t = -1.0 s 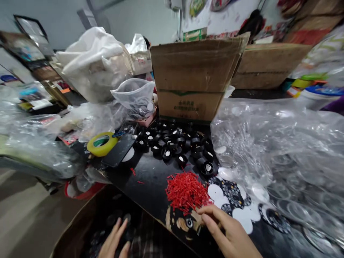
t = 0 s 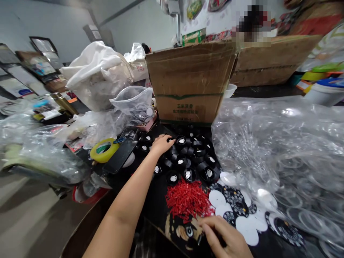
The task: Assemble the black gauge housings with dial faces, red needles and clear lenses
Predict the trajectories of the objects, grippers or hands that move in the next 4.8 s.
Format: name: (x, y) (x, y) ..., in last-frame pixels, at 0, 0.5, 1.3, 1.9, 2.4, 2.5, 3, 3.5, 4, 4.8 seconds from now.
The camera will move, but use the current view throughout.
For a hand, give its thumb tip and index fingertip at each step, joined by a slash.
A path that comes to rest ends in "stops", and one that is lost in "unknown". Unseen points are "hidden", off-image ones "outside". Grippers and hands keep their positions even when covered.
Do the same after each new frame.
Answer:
black gauge housing: hidden (147, 180) (163, 187) (206, 224) (215, 235) (216, 235) (218, 241) (187, 230) (194, 222) (194, 221)
round dial face: hidden hidden (251, 225) (220, 231) (222, 240) (221, 239) (219, 247) (187, 231) (195, 221) (195, 220)
red gauge needle: hidden hidden hidden hidden hidden hidden hidden hidden (209, 226) (216, 238)
left hand: (172, 140)/(170, 136) (153, 176)/(149, 170) (168, 190)/(161, 179) (194, 215)/(203, 208) (213, 236)/(213, 218) (215, 239)/(215, 220) (224, 253)/(223, 232) (186, 230)/(186, 217) (194, 222)/(196, 215) (194, 222)/(192, 207)
right hand: (204, 225)/(199, 230) (213, 247)/(208, 249) (254, 228)/(255, 220) (220, 242)/(213, 216) (224, 230)/(226, 230) (224, 230)/(228, 234) (224, 240)/(235, 247) (218, 229)/(214, 229) (212, 228)/(211, 232) (222, 238)/(223, 248)

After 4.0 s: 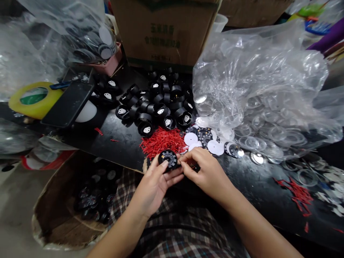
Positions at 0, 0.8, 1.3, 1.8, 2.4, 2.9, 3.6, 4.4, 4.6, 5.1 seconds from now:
black gauge housing: (168, 161) (168, 159) (181, 165) (182, 167) (181, 166) (185, 163) (187, 161) (188, 166) (194, 171) (119, 188)
round dial face: (168, 160) (169, 159) (182, 165) (183, 168) (182, 166) (185, 164) (187, 161) (188, 166) hidden hidden
red gauge needle: (181, 161) (187, 166) (182, 170) (183, 172) (181, 168) (183, 165) (186, 162) hidden hidden hidden
clear round lens: hidden hidden hidden hidden hidden hidden (223, 146) (188, 164) (195, 174) hidden
left hand: (168, 160)/(169, 155) (167, 160)/(166, 149) (182, 169)/(182, 158) (185, 172)/(185, 165) (185, 171)/(186, 157) (184, 169)/(181, 157) (182, 160)/(184, 152) (190, 165)/(190, 153) (197, 176)/(195, 158) (127, 186)/(125, 172)
right hand: (183, 161)/(182, 164) (192, 165)/(192, 171) (188, 170)/(186, 177) (191, 172)/(192, 180) (191, 173)/(188, 175) (197, 166)/(197, 171) (236, 146)/(227, 139) (200, 166)/(189, 154) (201, 158)/(195, 166) (184, 163)/(182, 168)

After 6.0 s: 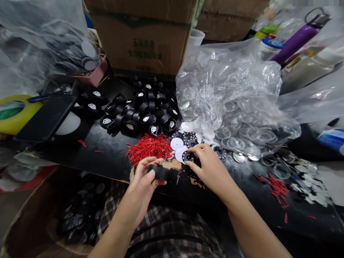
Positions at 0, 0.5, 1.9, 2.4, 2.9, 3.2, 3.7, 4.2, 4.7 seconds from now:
black gauge housing: (159, 173) (164, 175) (173, 180) (151, 177) (152, 172) (156, 169) (165, 171) (165, 173) (167, 171)
round dial face: (189, 157) (201, 151) (174, 179) (152, 177) (153, 172) (157, 168) (167, 171) hidden hidden
red gauge needle: hidden hidden hidden hidden (166, 166) (170, 170) (168, 175) (167, 178) (171, 173)
left hand: (153, 169)/(155, 160) (156, 166)/(165, 165) (176, 181)/(178, 170) (154, 178)/(155, 169) (152, 174)/(151, 162) (155, 168)/(154, 156) (169, 175)/(170, 163) (167, 177)/(169, 167) (164, 171)/(168, 163)
right hand: (188, 162)/(187, 151) (202, 152)/(199, 152) (178, 176)/(180, 174) (172, 157)/(174, 158) (170, 169)/(169, 173) (173, 169)/(172, 175) (174, 173)/(174, 181) (173, 177)/(176, 188) (174, 171)/(173, 176)

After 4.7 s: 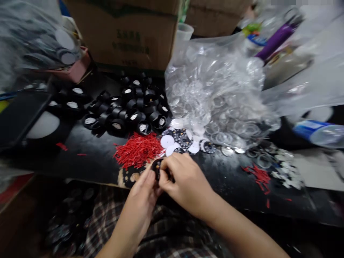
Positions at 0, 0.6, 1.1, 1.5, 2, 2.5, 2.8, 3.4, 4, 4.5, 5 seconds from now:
black gauge housing: (158, 169) (165, 165) (165, 165) (165, 171) (165, 179) hidden hidden hidden hidden hidden hidden
black gauge housing: hidden hidden hidden hidden (118, 128) (118, 128) (110, 127) (152, 180) (152, 174) (157, 171) (160, 181)
round dial face: hidden hidden hidden hidden hidden (175, 157) (175, 157) (180, 154) (172, 168) (156, 170) (158, 182)
red gauge needle: (162, 171) (167, 166) (167, 166) hidden hidden hidden hidden hidden hidden hidden hidden
clear round lens: hidden (210, 126) (215, 129) (165, 169) (166, 181) hidden hidden hidden hidden hidden hidden
left hand: (155, 170)/(159, 161) (164, 170)/(161, 154) (161, 169)/(162, 155) (163, 168)/(168, 157) (170, 179)/(171, 162) (105, 161)/(103, 145) (121, 134)/(115, 118) (157, 182)/(156, 168) (139, 170)/(152, 164) (154, 175)/(155, 161) (163, 186)/(165, 172)
right hand: (165, 169)/(164, 175) (208, 126)/(210, 120) (215, 129)/(212, 126) (174, 169)/(162, 158) (166, 158)/(167, 173) (144, 178)/(145, 188) (156, 176)/(156, 185) (177, 161)/(177, 148) (173, 168)/(168, 156) (164, 165)/(165, 161) (169, 179)/(168, 175)

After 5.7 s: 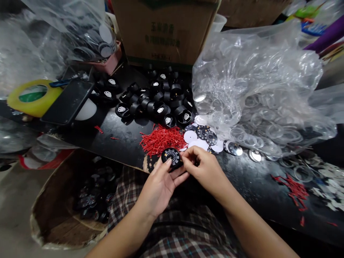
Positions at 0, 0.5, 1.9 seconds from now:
black gauge housing: (171, 159) hidden (183, 160)
red gauge needle: (181, 154) (185, 162) hidden
right hand: (184, 157)/(184, 159) (187, 162)/(188, 168) (189, 162)/(187, 167)

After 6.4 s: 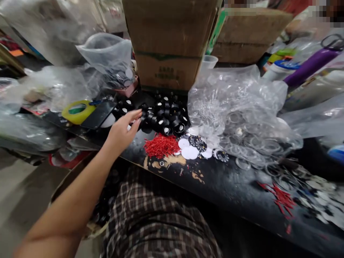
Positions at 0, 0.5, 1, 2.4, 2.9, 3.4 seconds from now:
pile of round dial faces: (195, 145) (195, 145) (199, 144) (203, 150) stops
left hand: (140, 119)/(141, 109) (188, 120)/(186, 116) (198, 134)/(194, 136) (215, 165)/(216, 147) (181, 147)/(185, 143) (176, 130)/(184, 121)

